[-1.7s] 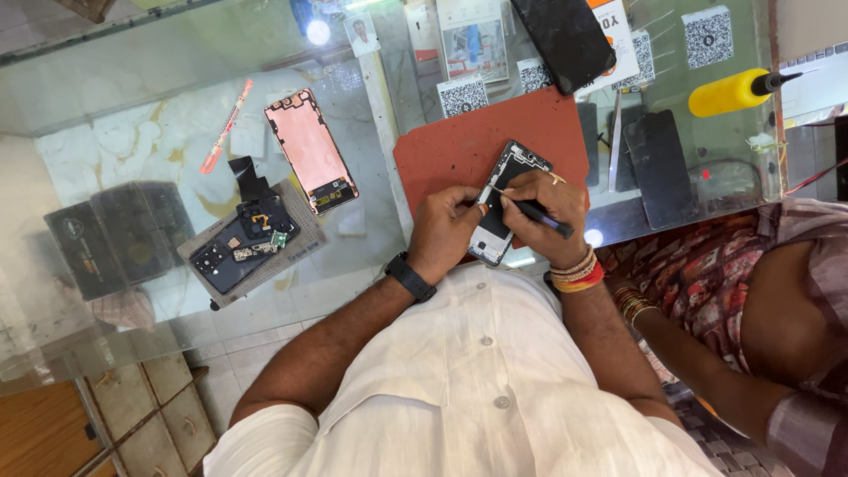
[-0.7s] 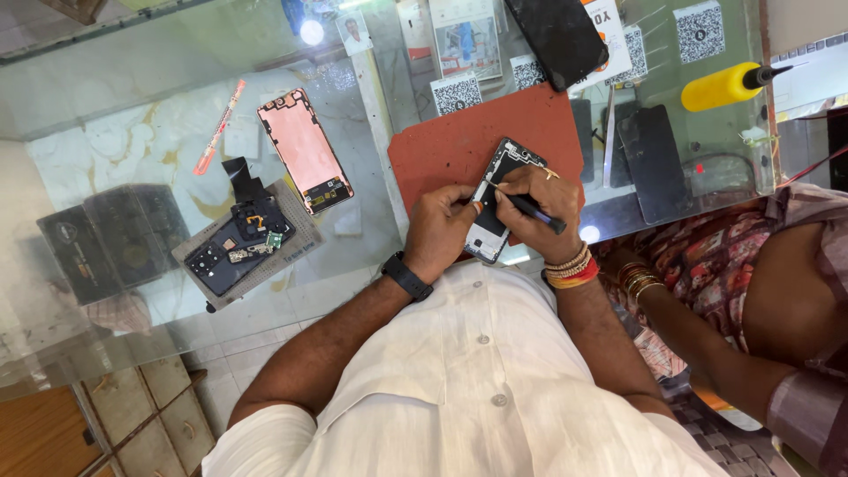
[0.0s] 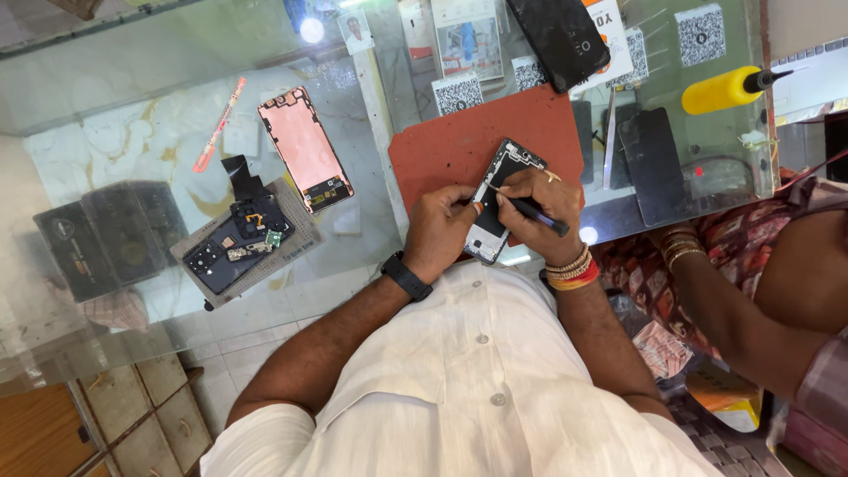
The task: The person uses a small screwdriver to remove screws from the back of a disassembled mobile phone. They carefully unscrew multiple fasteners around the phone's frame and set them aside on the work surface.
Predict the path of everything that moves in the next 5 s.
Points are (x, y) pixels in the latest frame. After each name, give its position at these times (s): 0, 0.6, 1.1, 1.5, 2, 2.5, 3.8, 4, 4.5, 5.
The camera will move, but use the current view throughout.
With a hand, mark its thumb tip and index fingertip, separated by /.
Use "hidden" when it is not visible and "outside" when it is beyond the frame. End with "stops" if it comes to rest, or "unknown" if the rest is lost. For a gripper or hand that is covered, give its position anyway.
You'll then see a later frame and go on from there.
opened phone frame: (501, 200) (502, 201) (503, 202) (501, 203) (499, 221) (485, 237) (474, 215) stops
small dark screwdriver: (531, 211) (533, 208) (533, 212) (532, 209) (532, 208) (512, 238) (510, 225) (508, 212) (505, 209) (508, 201)
left hand: (478, 205)/(482, 198) (479, 204)/(485, 198) (478, 206)/(484, 200) (478, 206)/(483, 199) (475, 216)/(481, 209) (464, 227)/(474, 218) (456, 197)/(466, 194) (454, 195)/(465, 190) stops
right hand: (497, 196)/(508, 192) (501, 192)/(510, 185) (499, 197)/(509, 190) (500, 195)/(511, 188) (496, 198)/(496, 191) (482, 215)/(492, 216) (482, 210)/(488, 205) (477, 204)/(484, 195) (476, 201)/(486, 191) (480, 191)/(489, 185)

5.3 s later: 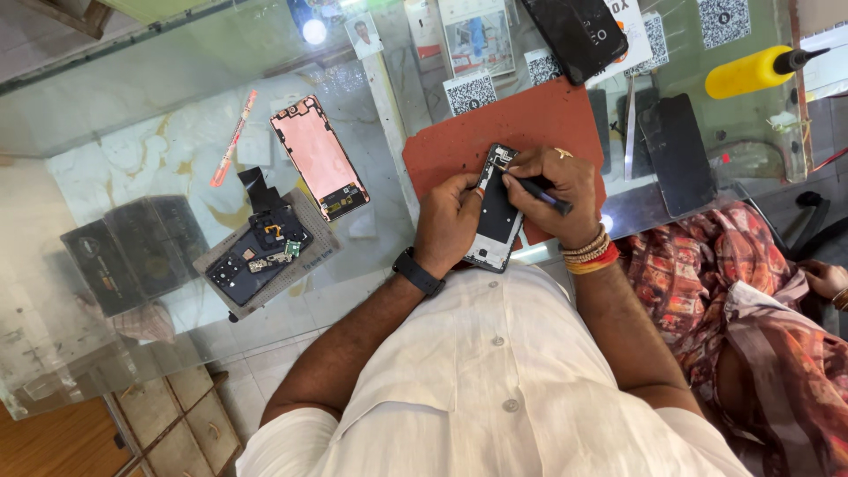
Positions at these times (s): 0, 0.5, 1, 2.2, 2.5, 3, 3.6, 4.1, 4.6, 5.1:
small dark screwdriver: (538, 192) (542, 186) (544, 182) (540, 193) (543, 192) (546, 175) (548, 191) (558, 201) (523, 205) (516, 216)
left hand: (479, 191)/(486, 183) (478, 189)/(487, 180) (477, 184)/(486, 177) (479, 186)/(487, 177) (479, 186)/(490, 178) (479, 188)/(489, 182) (492, 185)/(484, 195) (495, 204)/(496, 195) (480, 198)/(488, 193) (478, 200)/(492, 198)
right hand: (508, 182)/(516, 175) (509, 176)/(517, 169) (510, 170)/(519, 167) (510, 186)/(518, 181) (510, 189)/(515, 181) (517, 168)/(523, 161) (517, 176)/(528, 171) (523, 196)/(531, 193) (493, 199)/(501, 190) (486, 212)/(493, 201)

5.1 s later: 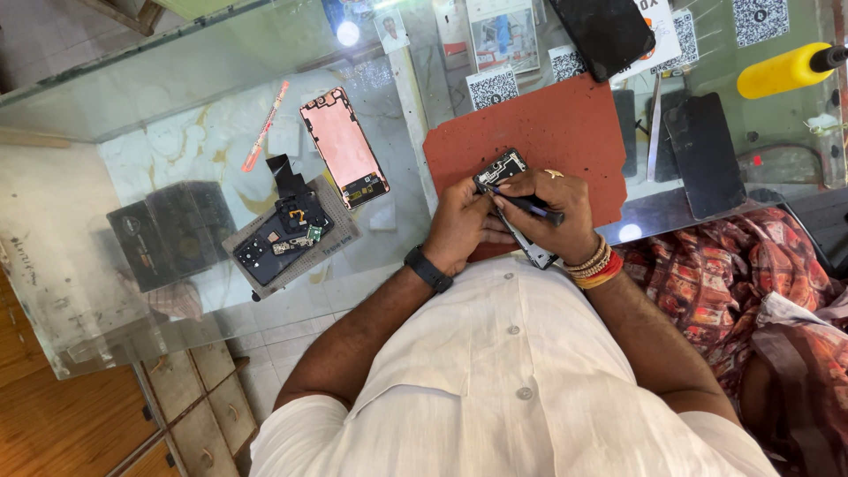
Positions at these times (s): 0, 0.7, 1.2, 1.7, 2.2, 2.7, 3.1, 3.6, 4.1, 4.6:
small dark screwdriver: (529, 207) (528, 208) (528, 211) (531, 205) (533, 205) (527, 209) (536, 205) (531, 208) (531, 195) (548, 187)
left hand: (493, 192)/(508, 190) (493, 193)/(508, 191) (496, 194)/(508, 192) (498, 193)/(510, 190) (499, 191)/(510, 190) (497, 192)/(511, 190) (499, 193)/(514, 187) (496, 193)/(511, 187) (499, 184)/(516, 177) (500, 178)/(518, 170)
right hand: (499, 202)/(506, 191) (499, 204)/(507, 194) (500, 203)/(507, 194) (503, 196)/(512, 188) (507, 193)/(515, 186) (501, 199)/(511, 192) (504, 196)/(514, 190) (504, 201)/(513, 195) (506, 186)/(511, 176) (516, 179)/(522, 171)

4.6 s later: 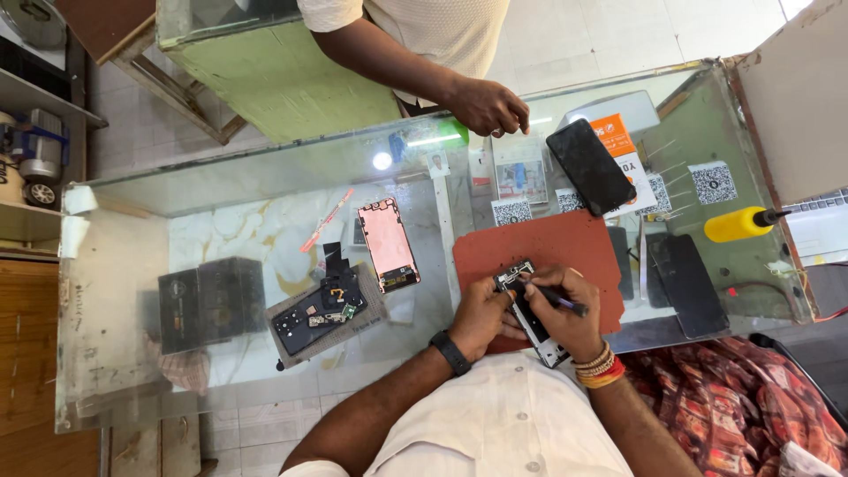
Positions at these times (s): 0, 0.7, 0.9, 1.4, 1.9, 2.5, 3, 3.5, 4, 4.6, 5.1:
small dark screwdriver: (555, 298) (558, 306) (542, 309) (541, 310) (564, 300) stops
left hand: (514, 287)/(529, 282) (510, 303)/(523, 300) (508, 304)/(522, 301) (507, 302)/(519, 301) (506, 296)/(518, 300) stops
right hand: (528, 288)/(533, 282) (533, 296)/(542, 288) (520, 302)/(529, 295) (515, 303)/(524, 295) (537, 283)/(548, 284) (539, 277)/(550, 280) (534, 284)/(543, 283) stops

